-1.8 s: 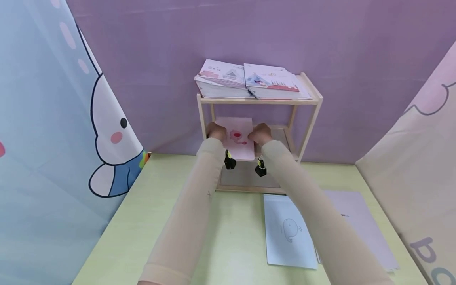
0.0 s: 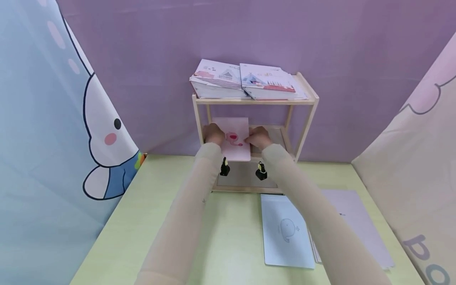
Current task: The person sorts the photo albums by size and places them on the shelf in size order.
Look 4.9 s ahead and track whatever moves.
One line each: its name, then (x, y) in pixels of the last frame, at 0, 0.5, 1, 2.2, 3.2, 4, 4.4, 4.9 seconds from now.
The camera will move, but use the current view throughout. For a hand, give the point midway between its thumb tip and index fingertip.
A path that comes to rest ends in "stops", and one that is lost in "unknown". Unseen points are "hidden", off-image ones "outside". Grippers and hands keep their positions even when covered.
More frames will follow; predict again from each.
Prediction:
left hand: (217, 134) (222, 135) (233, 139) (241, 165) (253, 212) (263, 220) stops
right hand: (244, 139) (247, 140) (253, 145) (286, 190) (305, 224) (298, 232) stops

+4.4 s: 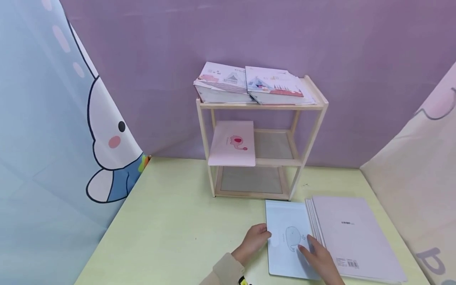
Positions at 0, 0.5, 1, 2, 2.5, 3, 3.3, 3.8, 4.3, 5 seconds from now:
light blue photo album: (291, 238) (291, 237) (291, 238) (286, 239) (283, 239) (282, 240) (280, 240) (276, 238) (274, 234) (271, 230)
left hand: (269, 231) (269, 231) (269, 231) (264, 231) (262, 230) (259, 231) (257, 232) (252, 230) (249, 227) (245, 222)
right hand: (301, 241) (300, 239) (303, 239) (307, 244) (304, 246) (301, 245) (300, 244) (297, 240) (294, 236) (293, 232)

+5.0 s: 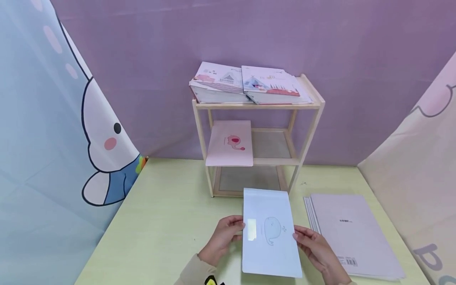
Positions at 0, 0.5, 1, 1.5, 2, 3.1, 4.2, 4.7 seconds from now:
light blue photo album: (269, 230) (270, 228) (271, 226) (273, 225) (274, 223) (275, 213) (274, 195) (271, 183)
left hand: (244, 223) (243, 219) (244, 217) (244, 216) (245, 214) (244, 205) (243, 189) (241, 177)
right hand: (292, 232) (294, 230) (296, 228) (300, 227) (302, 225) (305, 215) (302, 198) (297, 186)

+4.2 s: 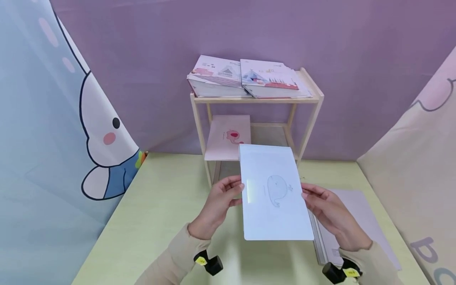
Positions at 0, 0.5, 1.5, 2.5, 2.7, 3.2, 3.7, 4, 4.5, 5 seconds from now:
light blue photo album: (272, 189) (269, 178) (266, 156) (262, 142) (260, 140) (260, 137) (260, 136) (262, 136) (266, 136) (266, 136)
left hand: (242, 184) (240, 172) (238, 151) (237, 136) (236, 134) (237, 133) (239, 132) (242, 132) (246, 132) (249, 135)
right hand: (300, 192) (295, 181) (291, 155) (284, 142) (283, 141) (278, 137) (275, 139) (277, 135) stops

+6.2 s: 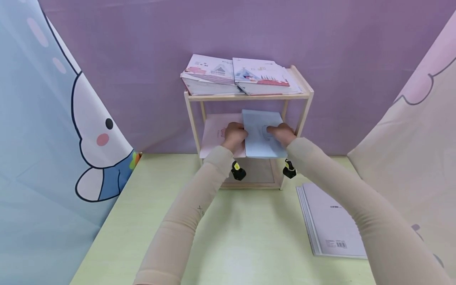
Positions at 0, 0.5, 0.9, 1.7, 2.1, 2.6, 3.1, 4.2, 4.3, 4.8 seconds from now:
left hand: (244, 133) (244, 134) (240, 134) (242, 137) (243, 136) (242, 132) (242, 137) (245, 161) (245, 164) (245, 174)
right hand: (272, 128) (271, 133) (272, 134) (272, 134) (271, 134) (269, 133) (268, 138) (290, 165) (292, 168) (298, 184)

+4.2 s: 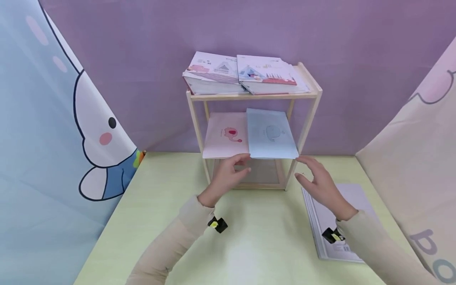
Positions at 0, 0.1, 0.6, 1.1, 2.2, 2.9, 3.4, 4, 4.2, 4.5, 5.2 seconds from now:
left hand: (249, 162) (249, 166) (249, 176) (249, 183) (264, 201) (279, 213) (286, 217) (294, 223) (296, 225) (298, 229) (308, 234)
right hand: (296, 166) (298, 170) (304, 187) (313, 195) (337, 205) (358, 214) (376, 218) (380, 226) stops

